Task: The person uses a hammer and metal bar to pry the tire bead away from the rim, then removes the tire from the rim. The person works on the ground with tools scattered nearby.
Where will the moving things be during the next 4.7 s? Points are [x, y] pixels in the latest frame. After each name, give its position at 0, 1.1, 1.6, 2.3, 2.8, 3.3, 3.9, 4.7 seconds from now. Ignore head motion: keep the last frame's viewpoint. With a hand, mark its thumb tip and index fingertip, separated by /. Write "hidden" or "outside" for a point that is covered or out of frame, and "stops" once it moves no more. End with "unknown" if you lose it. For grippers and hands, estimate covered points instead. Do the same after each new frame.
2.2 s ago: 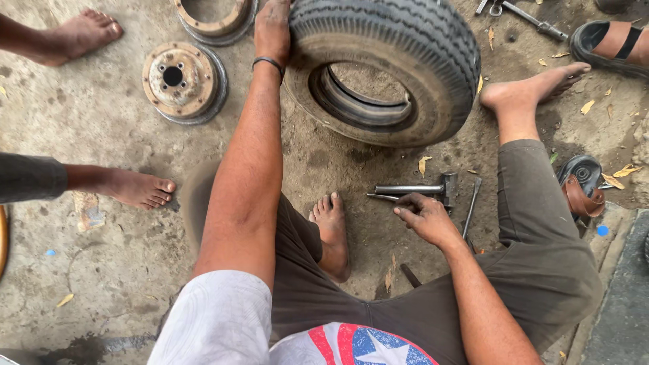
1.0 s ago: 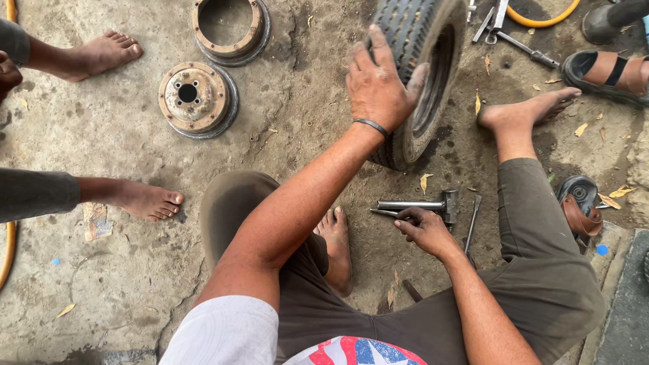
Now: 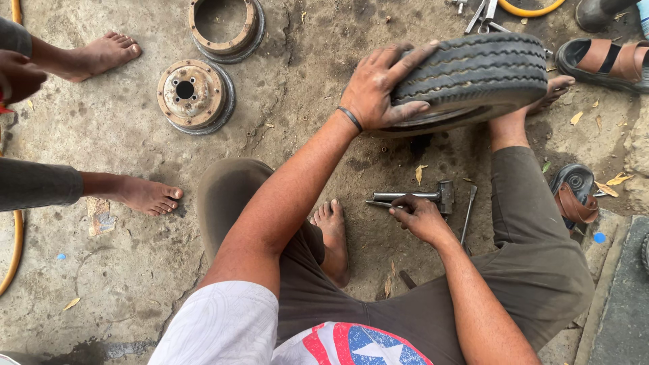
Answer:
small black rubber tire: [458, 85] [455, 86] [454, 89] [430, 107] [460, 158] [449, 154] [435, 161] [376, 92]
left hand: [429, 106]/[430, 43] [420, 111]/[416, 52] [419, 118]/[412, 56] [369, 90]/[357, 103] [448, 172]/[445, 168] [453, 163]/[432, 176] [482, 240]/[445, 172] [394, 150]/[391, 127]
right hand: [391, 210]/[395, 204] [391, 206]/[396, 200] [391, 206]/[395, 201] [443, 164]/[435, 153] [514, 203]/[480, 177] [494, 200]/[472, 175] [532, 223]/[488, 183] [397, 211]/[407, 200]

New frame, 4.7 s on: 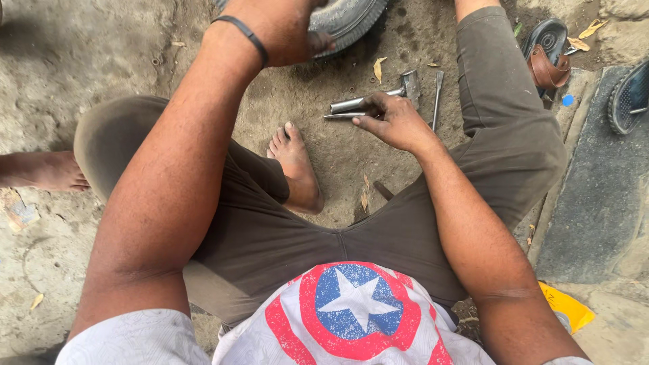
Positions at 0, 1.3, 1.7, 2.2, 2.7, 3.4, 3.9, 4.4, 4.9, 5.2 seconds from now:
left hand: [332, 48]/[321, 14] [363, 21]/outside [324, 85]/[315, 62] [321, 82]/[314, 61] [331, 88]/[323, 64] [581, 217]/[614, 210] [568, 278]/[613, 279] [261, 87]/[249, 50] [295, 57]/[286, 24] [301, 55]/[298, 8]
right hand: [355, 124]/[365, 108] [363, 122]/[368, 110] [353, 125]/[360, 115] [350, 117]/[357, 105] [356, 109]/[359, 102] [356, 102]/[359, 93] [359, 108]/[363, 98] [370, 100]/[375, 93] [366, 97]/[372, 89] [364, 100]/[372, 91]

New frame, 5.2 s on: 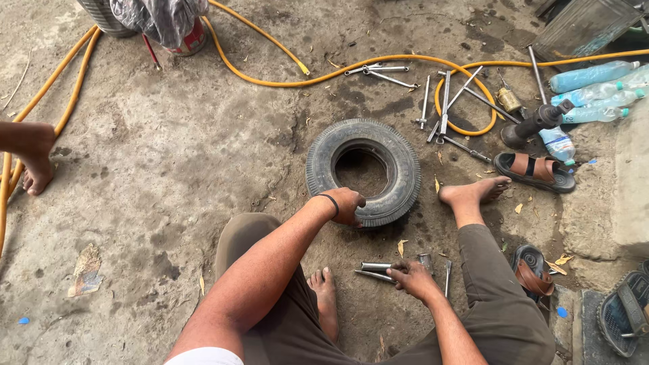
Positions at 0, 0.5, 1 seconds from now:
left hand: [359, 228]/[361, 207] [356, 231]/[357, 210] [351, 180]/[359, 153]

